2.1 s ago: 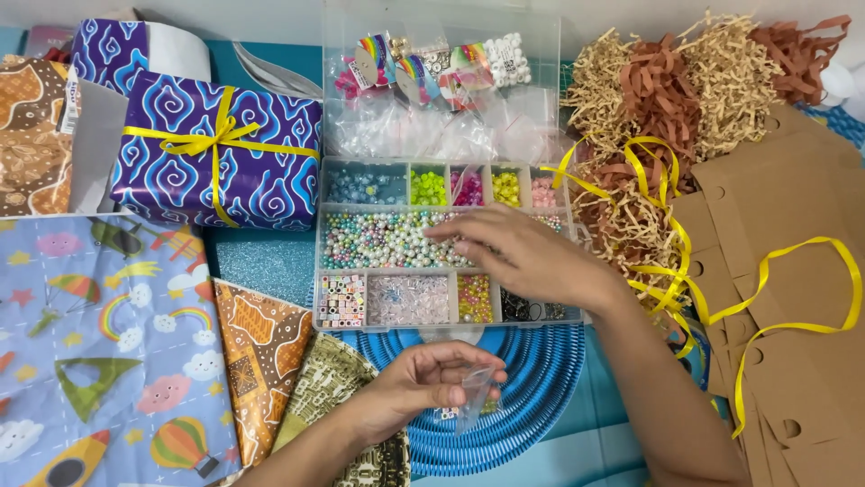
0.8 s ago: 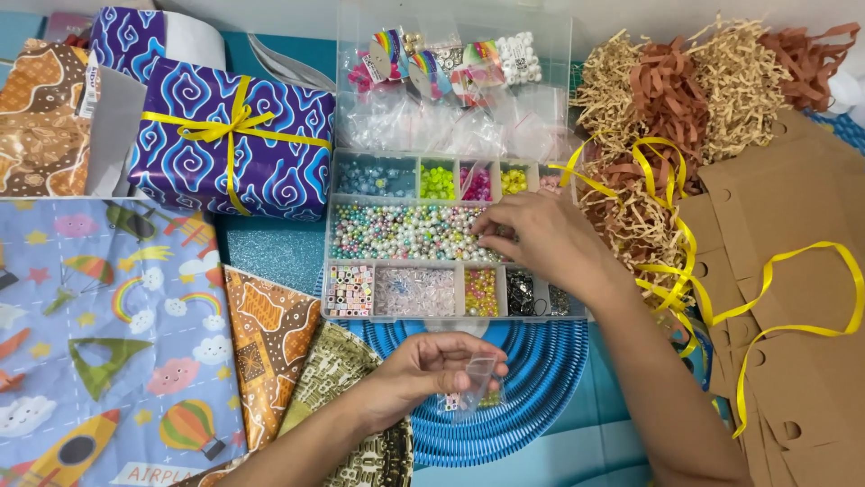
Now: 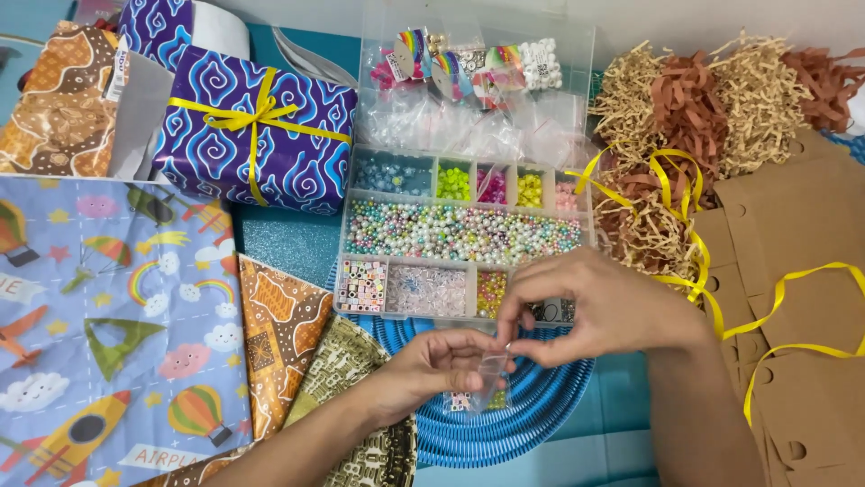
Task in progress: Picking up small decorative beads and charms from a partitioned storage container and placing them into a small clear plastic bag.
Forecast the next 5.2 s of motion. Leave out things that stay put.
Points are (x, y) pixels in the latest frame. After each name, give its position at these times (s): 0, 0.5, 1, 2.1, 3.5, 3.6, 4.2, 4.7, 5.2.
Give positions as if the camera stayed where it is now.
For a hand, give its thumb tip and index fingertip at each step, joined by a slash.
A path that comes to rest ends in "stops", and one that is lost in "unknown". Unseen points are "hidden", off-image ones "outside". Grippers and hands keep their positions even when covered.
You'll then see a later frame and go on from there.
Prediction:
small clear plastic bag: (487, 380) (485, 386) (475, 381) (480, 379) (484, 379) (483, 379) (483, 375) (483, 373) (480, 362)
small pearl bead: (508, 348) (497, 363) hidden (486, 352) (482, 398) (481, 397) (480, 395) (478, 393) (477, 388)
left hand: (483, 384)/(507, 349) (486, 395)/(496, 360) (488, 388)/(474, 350) (478, 352)/(508, 355) (477, 346)/(514, 349) (478, 345)/(514, 348) (476, 343)/(514, 346) stops
right hand: (512, 355)/(506, 342) (503, 371)/(497, 357) (472, 374)/(488, 364) (499, 359)/(488, 355) (507, 240)/(491, 227) (502, 243)/(491, 230) (500, 237)/(490, 221) (488, 248)/(491, 235) (508, 321)/(494, 313)

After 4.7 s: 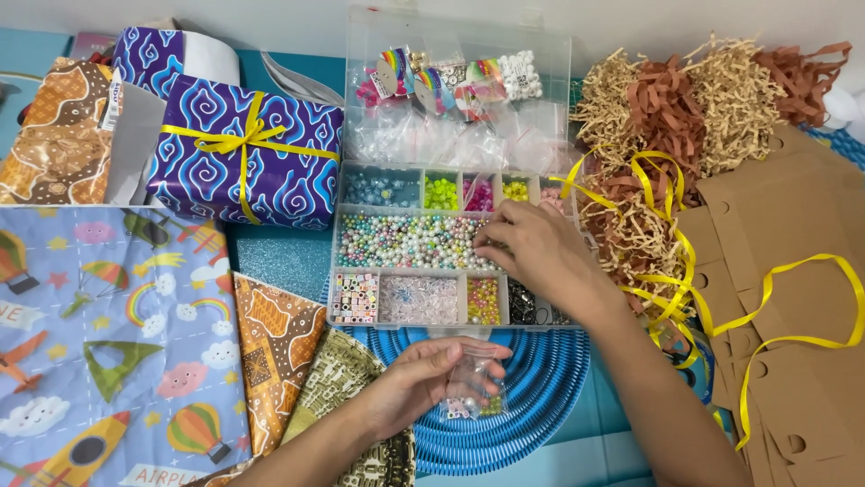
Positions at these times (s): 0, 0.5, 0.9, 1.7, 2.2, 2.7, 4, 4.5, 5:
small clear plastic bag: (474, 380) (471, 369) (472, 372) (463, 364) (468, 361) stops
small pearl bead: hidden (487, 322) (477, 341) hidden hidden hidden hidden hidden hidden
right hand: (476, 257)/(479, 244) (494, 327)/(482, 320) (484, 343)/(473, 335) (479, 354)/(479, 343) (513, 251)/(494, 262) (496, 258)/(447, 255) (465, 260)/(458, 252) (451, 260)/(450, 251) (474, 318)/(466, 314)

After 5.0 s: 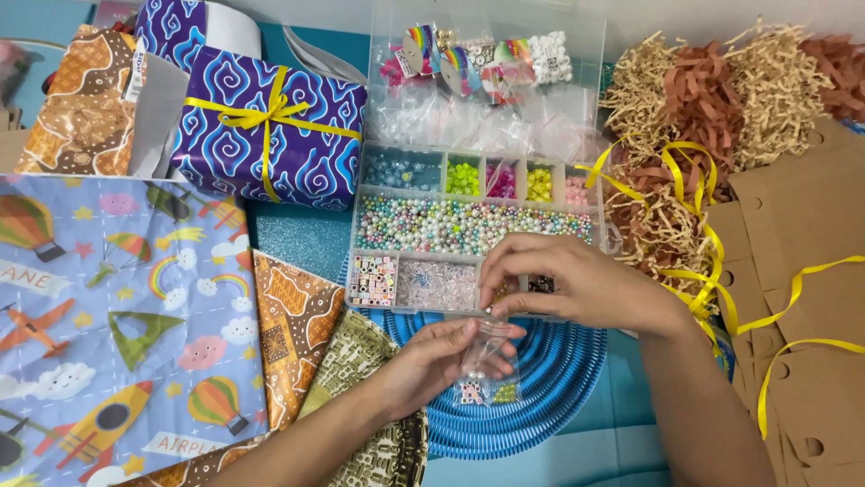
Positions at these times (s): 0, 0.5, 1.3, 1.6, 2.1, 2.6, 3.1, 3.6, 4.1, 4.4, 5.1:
small pearl bead: hidden hidden hidden hidden hidden hidden (504, 265) (499, 319) (496, 322) hidden hidden
right hand: (495, 311)/(486, 306) (503, 320)/(489, 313) (511, 301)/(495, 307) (527, 237)/(500, 234) (503, 243)/(480, 228) (498, 254)/(496, 237) (509, 279)/(504, 261) (507, 321)/(493, 312) (503, 321)/(495, 315) (499, 297)/(485, 296) (506, 236)/(487, 238)

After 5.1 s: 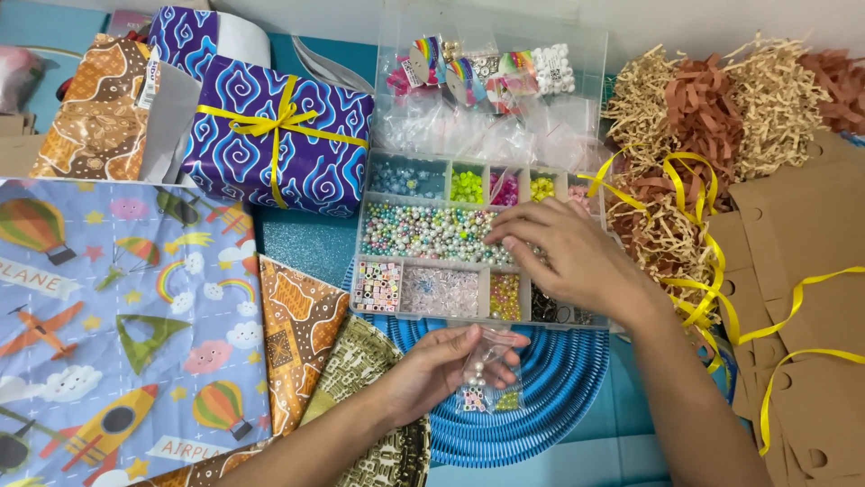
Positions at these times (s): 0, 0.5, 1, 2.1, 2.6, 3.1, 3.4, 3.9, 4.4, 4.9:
right hand: (509, 243)/(491, 246) (503, 251)/(466, 236) (509, 243)/(474, 236) (528, 250)/(532, 242) (527, 332)/(520, 316) (520, 339)/(510, 330) (520, 341)/(510, 332) (520, 344)/(510, 339) (532, 311)/(520, 303) (537, 306)/(528, 296)

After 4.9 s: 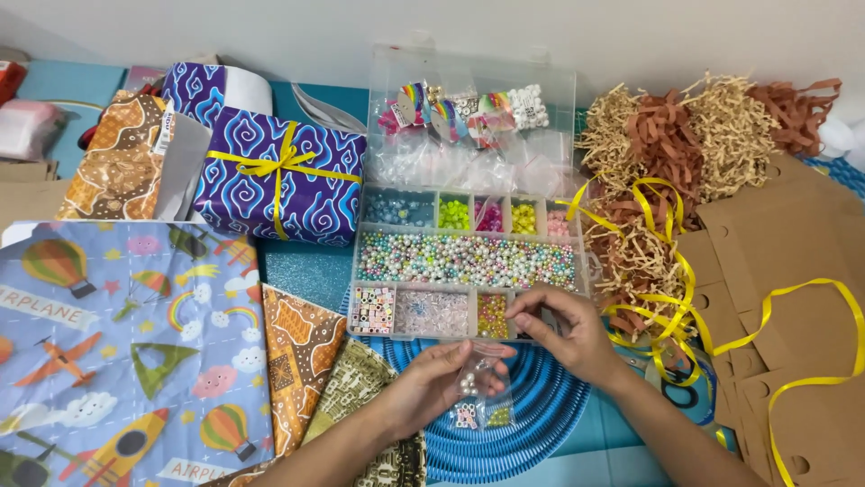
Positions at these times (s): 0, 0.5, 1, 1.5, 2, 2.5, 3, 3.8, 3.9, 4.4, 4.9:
small pearl bead: hidden hidden hidden hidden hidden hidden hidden hidden (505, 272) (492, 341) (490, 346)
right hand: (519, 320)/(510, 311) (512, 307)/(503, 304) (526, 259)/(517, 250) (518, 276)/(512, 276) (506, 271)/(487, 261) (495, 275)/(488, 268) (496, 274)/(490, 261) (503, 268)/(505, 258) (508, 279)/(507, 267) (494, 348)/(487, 338) (492, 352)/(485, 342)

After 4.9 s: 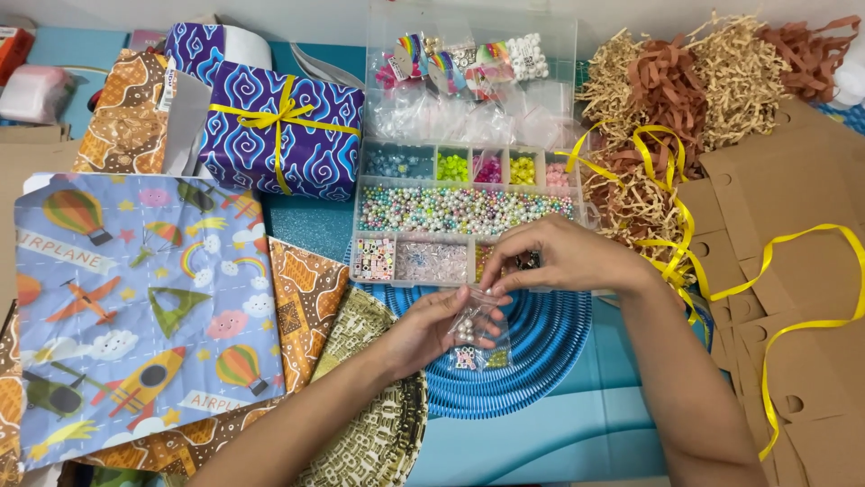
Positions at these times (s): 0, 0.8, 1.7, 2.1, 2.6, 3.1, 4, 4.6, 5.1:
left hand: (469, 287)/(501, 309) (468, 286)/(502, 302) (461, 282)/(498, 302) (462, 281)/(493, 294) (464, 285)/(496, 290) (463, 287)/(495, 288) (469, 290)/(504, 297) stops
right hand: (489, 297)/(483, 288) (483, 294)/(483, 292) (479, 289)/(478, 287) (502, 324)/(490, 336) (506, 323)/(497, 331) (499, 326)/(486, 329) (513, 227)/(500, 222) (483, 302)/(478, 289) (477, 288)/(476, 283)

